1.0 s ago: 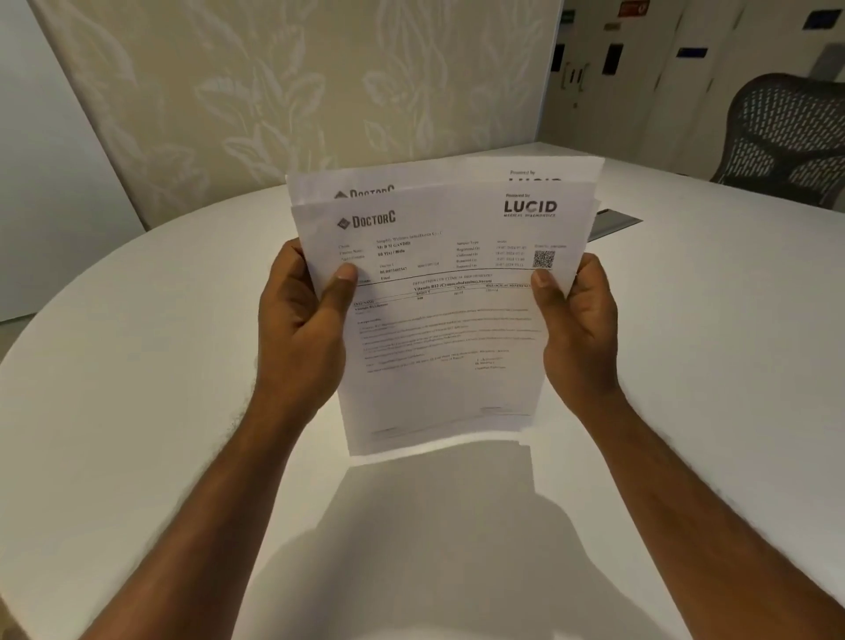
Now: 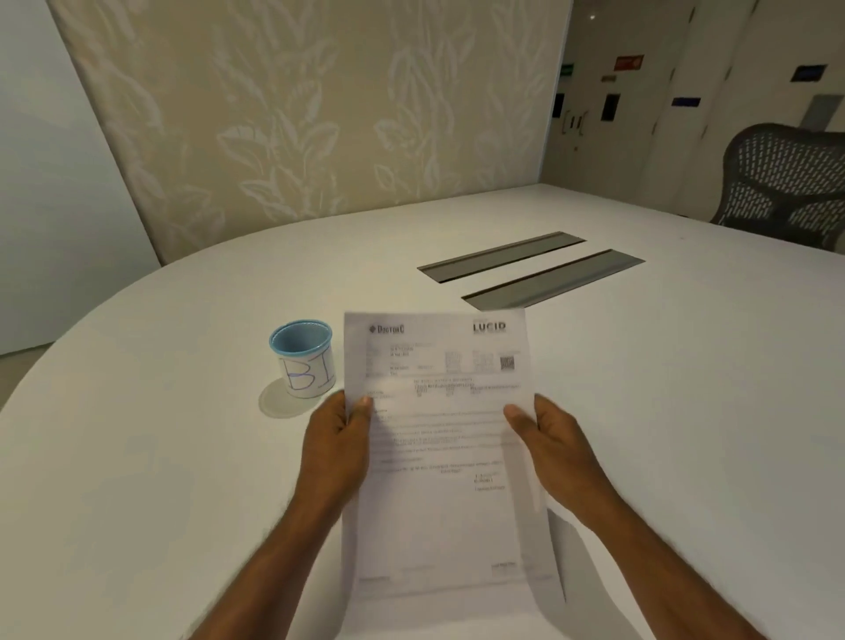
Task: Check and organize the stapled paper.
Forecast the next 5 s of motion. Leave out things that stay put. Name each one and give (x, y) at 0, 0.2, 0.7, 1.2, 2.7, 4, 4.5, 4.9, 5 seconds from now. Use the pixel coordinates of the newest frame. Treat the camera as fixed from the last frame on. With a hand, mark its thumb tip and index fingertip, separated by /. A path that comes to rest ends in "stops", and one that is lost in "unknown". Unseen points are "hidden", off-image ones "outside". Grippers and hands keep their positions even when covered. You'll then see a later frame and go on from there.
stack of printed white papers: (444, 462) (449, 484) (459, 504) (460, 500) (458, 503) (461, 509) stops
small silver and blue stapler: hidden (526, 404) (526, 404) (526, 404) (464, 361) (440, 366) (434, 371) stops
left hand: (363, 394)/(377, 404) (368, 422)/(381, 430) (388, 449)/(398, 452) (399, 434)/(402, 453) (401, 434)/(401, 455) (414, 435)/(412, 449) stops
right hand: (511, 406)/(496, 398) (504, 427)/(492, 409) (413, 393)/(427, 342) (422, 395)/(421, 402) (469, 344)/(453, 350) (432, 373)/(435, 372) (423, 406)/(426, 388) (416, 409)/(415, 393) (414, 409)/(418, 396)

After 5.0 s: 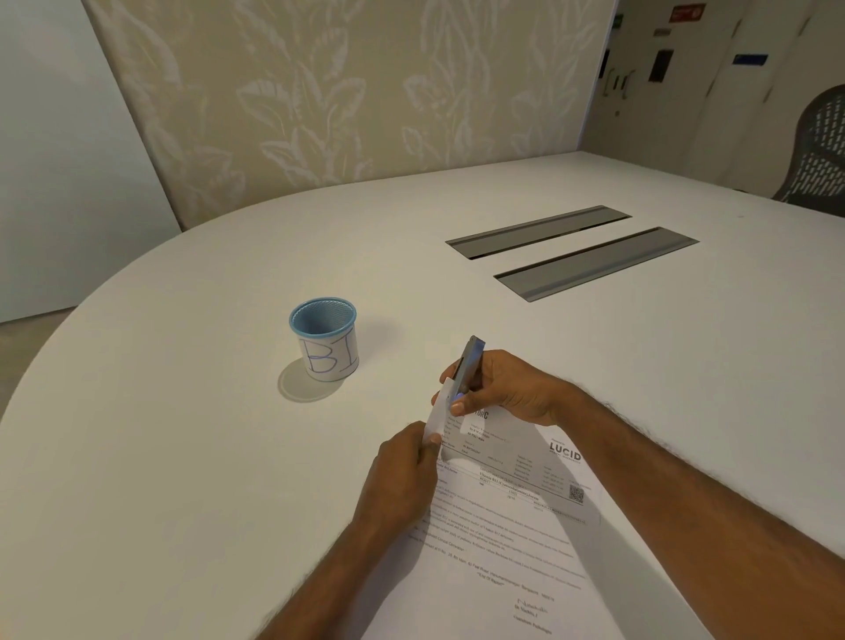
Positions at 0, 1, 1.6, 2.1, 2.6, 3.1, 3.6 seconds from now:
stack of printed white papers: (499, 523) (493, 523) (490, 511) (486, 491) (464, 453) (454, 448) (451, 462)
small silver and blue stapler: (466, 369) (516, 345) (543, 374) (553, 378) stops
left hand: (443, 430)/(442, 441) (436, 429)/(436, 450) (429, 423)/(426, 451) (413, 413)/(428, 428) (376, 376)/(389, 364) (385, 433)/(374, 409) (399, 446)/(387, 423)
right hand: (446, 405)/(451, 391) (488, 376)/(497, 353) (544, 381)/(548, 386) (613, 351)/(599, 355) (527, 442)/(524, 411) (512, 424)/(513, 394) (483, 447)/(493, 414)

